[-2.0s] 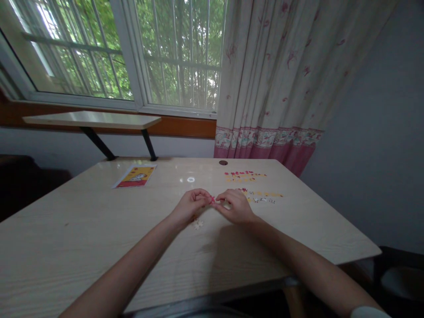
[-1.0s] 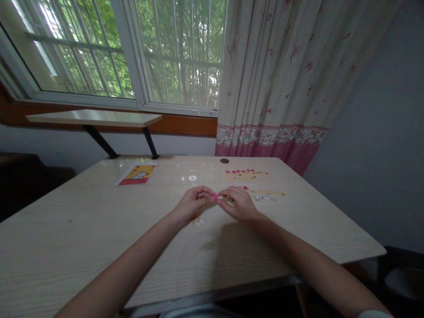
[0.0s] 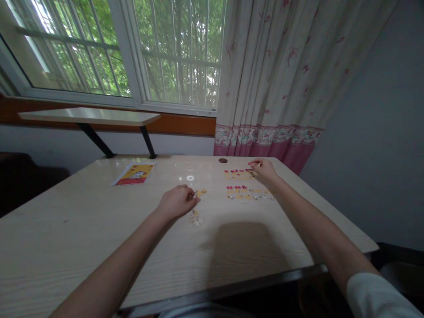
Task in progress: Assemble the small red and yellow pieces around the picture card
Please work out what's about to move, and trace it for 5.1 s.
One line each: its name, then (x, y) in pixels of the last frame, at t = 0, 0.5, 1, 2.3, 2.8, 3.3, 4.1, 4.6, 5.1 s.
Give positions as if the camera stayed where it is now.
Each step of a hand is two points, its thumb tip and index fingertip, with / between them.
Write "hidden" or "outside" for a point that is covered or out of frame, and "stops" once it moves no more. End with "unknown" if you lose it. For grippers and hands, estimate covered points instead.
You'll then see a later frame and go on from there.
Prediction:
red puzzle piece: (251, 164) (256, 170) hidden (256, 171) stops
yellow puzzle piece: hidden hidden hidden (202, 199) (204, 202) (204, 202) (215, 191) (216, 197) (214, 197)
left hand: (198, 198)/(193, 200) (199, 196)/(194, 198) (197, 197)/(197, 198) (197, 200)/(196, 197) (196, 201)/(196, 199) (196, 201)/(197, 199) (197, 202)/(195, 202) (215, 199)/(214, 201) unknown
right hand: (253, 165)/(252, 163) (257, 171)/(257, 170) (245, 167)/(243, 165) (202, 200)/(202, 198) (206, 205)/(207, 203) (207, 205)/(207, 203) (216, 190)/(215, 191) (215, 196)/(218, 195) (219, 198)/(216, 197)

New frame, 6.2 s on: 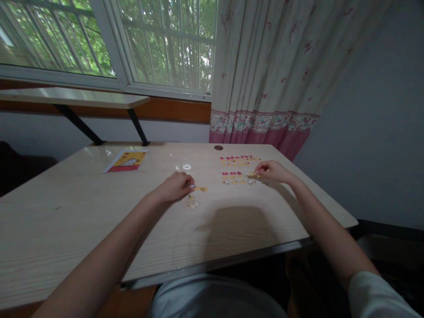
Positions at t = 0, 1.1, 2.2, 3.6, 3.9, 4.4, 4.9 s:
white and black puzzle piece: hidden (195, 182) (216, 170) (280, 178) (280, 180) stops
left hand: (193, 188)/(192, 186) (198, 185)/(194, 185) (206, 185)/(206, 187) (200, 190)/(198, 190) (198, 190)/(196, 191) (198, 191)/(197, 191) (202, 189)/(200, 190)
right hand: (255, 173)/(255, 173) (236, 174)/(235, 176) (221, 170)/(219, 171) (283, 178)/(284, 180) (283, 181)/(282, 182) (214, 187)/(211, 184) (206, 190)/(205, 189)

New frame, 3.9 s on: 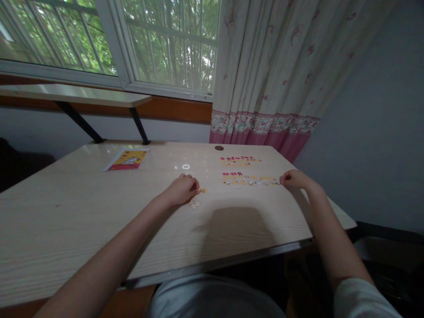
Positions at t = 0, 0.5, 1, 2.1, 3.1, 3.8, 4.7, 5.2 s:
yellow puzzle piece with oval mark: (203, 190) (203, 190) (205, 189) (215, 169) (221, 164) (229, 188) stops
yellow puzzle piece: hidden hidden hidden (201, 187) (199, 188) (199, 187) (204, 185) (209, 184)
left hand: (198, 190)/(196, 191) (198, 191)/(197, 191) (202, 189)/(200, 191) (199, 186)/(199, 187) (197, 187)/(197, 189) (197, 186)/(198, 189) (203, 184)/(204, 186) (209, 184)/(206, 183)
right hand: (282, 182)/(282, 184) (214, 187)/(211, 185) (207, 190)/(205, 189) (218, 169)/(218, 171) (224, 163)/(226, 167) (232, 186)/(233, 189) (226, 187)/(229, 188) (213, 186)/(213, 184)

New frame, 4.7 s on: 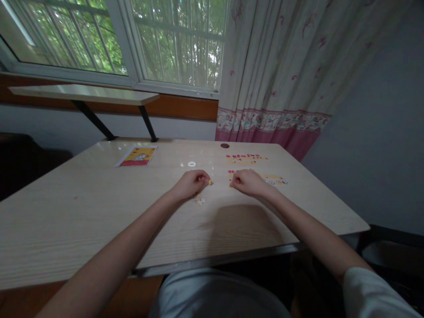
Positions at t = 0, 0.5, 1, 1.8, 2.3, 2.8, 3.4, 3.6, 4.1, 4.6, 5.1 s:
yellow puzzle piece: (210, 182) (215, 180) (230, 174) (242, 186) stops
red and white puzzle piece: hidden hidden hidden (195, 186) (194, 185) (194, 184) (210, 183) (214, 182) (219, 185) (223, 183) (232, 176)
left hand: (209, 181)/(210, 183) (215, 181)/(212, 180) (210, 182)/(210, 181) (195, 185)/(193, 187) (193, 189)/(196, 188) (192, 188)/(194, 190) (209, 185)/(210, 184) (214, 184)/(214, 181) (218, 187)/(217, 185) (214, 182)/(216, 179) (197, 181)/(199, 183)
right hand: (231, 184)/(235, 186) (218, 182)/(219, 181) (234, 175)/(233, 176) (246, 185)/(245, 187) (246, 183)/(246, 185) (243, 182)/(242, 185) (230, 190)/(229, 191) (227, 189)/(223, 188) (224, 187)/(221, 184) (227, 183)/(225, 182) (236, 176)/(234, 175)

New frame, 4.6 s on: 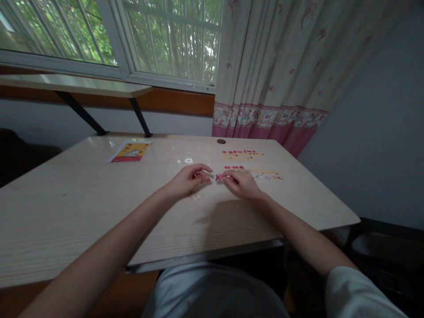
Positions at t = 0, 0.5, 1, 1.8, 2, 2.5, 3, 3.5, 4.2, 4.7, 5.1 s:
red and white puzzle piece: (219, 178) (228, 171) (247, 167) stops
red puzzle piece with dark marks: hidden hidden hidden (194, 187) (193, 189) (198, 187) (212, 180) (214, 179) (226, 168) (254, 164) (256, 167)
left hand: (209, 178)/(211, 174) (192, 177)/(194, 179) (188, 177)/(188, 180) (196, 191)/(195, 189) (198, 202)/(199, 191) (204, 192)/(202, 193) (211, 181)/(212, 181) (211, 181)/(214, 177) (193, 179)/(192, 179) (192, 180)/(190, 182) (191, 181)/(189, 184)
right hand: (223, 178)/(221, 177) (232, 171)/(229, 171) (251, 166)/(250, 167) (250, 166)/(248, 167) (243, 168)/(241, 169) (231, 174)/(229, 174) (215, 184)/(213, 183) (215, 182)/(214, 182) (231, 170)/(228, 169) (257, 164)/(256, 165) (259, 168)/(259, 169)

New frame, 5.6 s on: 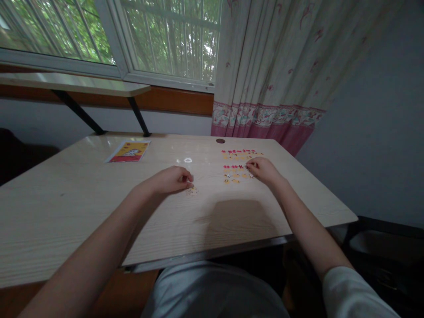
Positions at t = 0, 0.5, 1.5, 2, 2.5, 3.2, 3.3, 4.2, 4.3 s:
yellow and white puzzle piece: (191, 186) (192, 185) (214, 183) (213, 181) (215, 184) (229, 164) (228, 165) stops
left hand: (191, 184)/(191, 186) (191, 186)/(192, 187) (212, 183)/(208, 182) (211, 183)/(207, 182) (211, 185)/(209, 184) (199, 191)/(198, 188) stops
right hand: (248, 166)/(246, 167) (225, 181)/(223, 182) (216, 182)/(215, 182) (218, 182)/(216, 181) (219, 183)/(217, 183) (235, 166)/(233, 166) stops

